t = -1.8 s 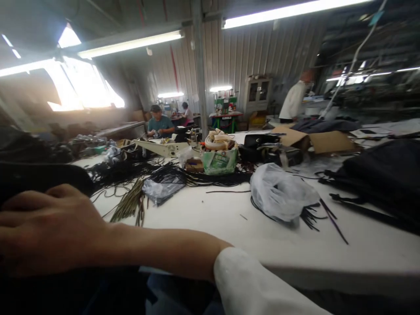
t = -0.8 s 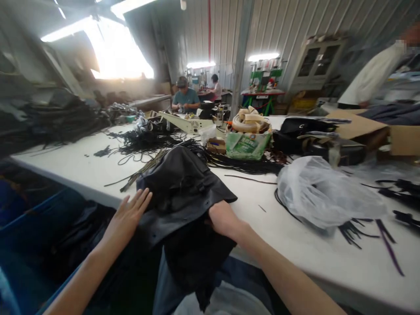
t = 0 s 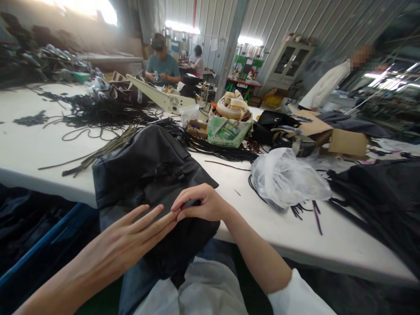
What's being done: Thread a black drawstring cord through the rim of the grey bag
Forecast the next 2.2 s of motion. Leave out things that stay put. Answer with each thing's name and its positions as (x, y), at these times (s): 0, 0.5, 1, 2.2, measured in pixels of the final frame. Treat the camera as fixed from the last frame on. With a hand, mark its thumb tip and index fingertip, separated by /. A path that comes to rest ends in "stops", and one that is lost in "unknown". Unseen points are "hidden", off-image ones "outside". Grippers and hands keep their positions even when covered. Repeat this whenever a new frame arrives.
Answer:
left hand: (150, 240)/(176, 225) (165, 251)/(189, 231) (167, 248)/(200, 238) (167, 248)/(202, 240)
right hand: (177, 221)/(172, 212) (190, 225)/(194, 217) (201, 228)/(205, 231) (207, 231)/(204, 234)

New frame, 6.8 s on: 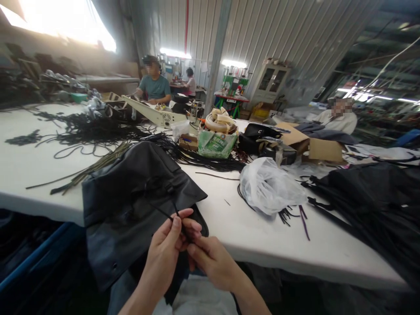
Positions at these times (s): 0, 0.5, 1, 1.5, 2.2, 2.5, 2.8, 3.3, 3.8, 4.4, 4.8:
black drawstring cord: (182, 229) (182, 227) (180, 228) (159, 210) (189, 199) (185, 199) (220, 223) (208, 256) (197, 266) (194, 261) (186, 268)
left hand: (182, 217)/(190, 212) (178, 208)/(189, 204) (169, 195)/(174, 204) (102, 150)/(106, 160) (196, 172)/(199, 181) (197, 181)/(201, 185) (179, 228)/(182, 214) (156, 252)/(165, 238) (159, 241)/(159, 223) (150, 219)/(153, 221) (148, 219)/(148, 224)
right hand: (186, 245)/(186, 261) (189, 231)/(184, 245) (185, 233)/(178, 241) (212, 243)/(204, 243) (203, 205)/(196, 197) (184, 193)/(178, 188) (226, 180)/(222, 183) (173, 216)/(173, 221) (158, 189)/(158, 192) (172, 193)/(176, 200) (165, 229)/(168, 238)

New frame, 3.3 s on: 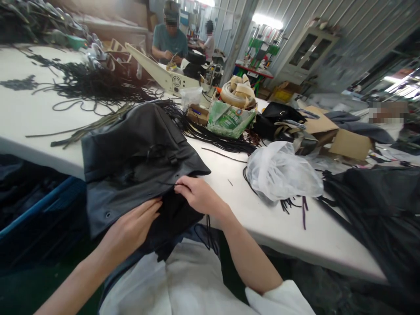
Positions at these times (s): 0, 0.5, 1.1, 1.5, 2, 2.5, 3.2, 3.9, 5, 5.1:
dark grey bag: (144, 173) (143, 170) (145, 168) (146, 168) (143, 168) (141, 170) (143, 168) (147, 162) (151, 158) (150, 158)
black drawstring cord: (207, 229) (193, 234) (193, 231) (183, 236) (172, 242) (168, 245) (171, 245) (186, 229) (199, 241) (198, 241)
left hand: (156, 216)/(166, 206) (159, 207)/(161, 191) (151, 186)/(154, 188) (150, 186)/(150, 190) (149, 186)/(150, 190) (150, 185)/(150, 190) (134, 202)/(150, 195) (164, 180)/(166, 182) (180, 180)/(176, 180) (180, 180)/(176, 179)
right hand: (175, 186)/(175, 192) (162, 158)/(162, 161) (176, 163)/(180, 171) (166, 198)/(168, 206) (156, 204)/(158, 212) (151, 202)/(152, 210) (150, 200)/(148, 205) (187, 187)/(181, 186) (185, 184)/(182, 190) (184, 184)/(182, 190)

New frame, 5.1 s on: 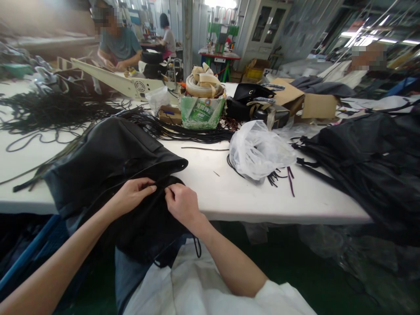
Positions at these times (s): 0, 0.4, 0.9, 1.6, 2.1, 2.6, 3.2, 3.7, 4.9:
dark grey bag: (121, 175) (121, 176) (120, 180) (116, 183) (115, 183) (114, 185) (113, 186) (113, 186) (127, 191)
black drawstring cord: (194, 241) (192, 240) (191, 242) (179, 238) (151, 181) (146, 184) (143, 182) (145, 181) hidden
left hand: (160, 188)/(159, 187) (158, 186)/(158, 184) (162, 185)/(163, 184) (158, 178)/(159, 181) (150, 180)/(155, 176) (150, 179)/(161, 177) (149, 175)/(159, 176) (148, 175)/(156, 175) unknown
right hand: (167, 189)/(167, 196) (163, 188)/(164, 194) (163, 189)/(164, 196) (158, 186)/(154, 187) (155, 184)/(152, 186) (148, 187)/(143, 188) (145, 185)/(139, 184) (144, 184)/(139, 182) (166, 198)/(163, 199)

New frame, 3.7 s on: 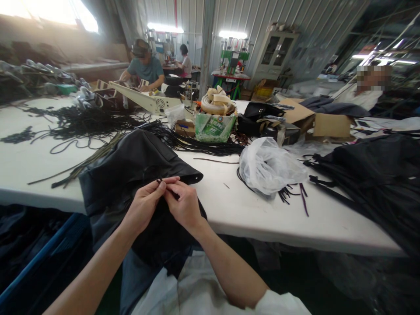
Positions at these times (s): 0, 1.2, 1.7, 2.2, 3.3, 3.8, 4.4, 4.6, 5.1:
dark grey bag: (140, 188) (146, 195) (149, 195) (136, 202) stops
black drawstring cord: (164, 186) hidden hidden hidden (174, 105) (164, 162) (158, 158) (152, 145) (171, 145)
right hand: (163, 189)/(158, 187) (178, 205)/(175, 205) (184, 202)/(180, 204) (206, 156)/(198, 151) outside/(142, 66) (219, 127)/(224, 121) (151, 25)/(122, 70) unknown

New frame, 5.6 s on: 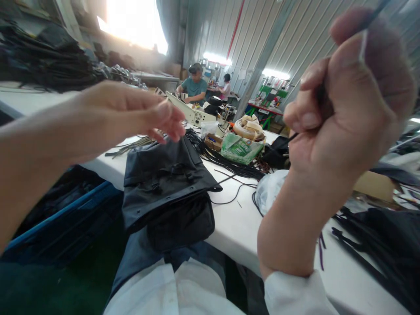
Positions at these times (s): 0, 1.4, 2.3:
black drawstring cord: (253, 162) (221, 195) (221, 195)
left hand: (174, 113)/(175, 122) (132, 224)/(131, 218) (129, 227)/(131, 226)
right hand: (337, 35)/(328, 40) (139, 215)/(135, 217) (133, 222)/(127, 224)

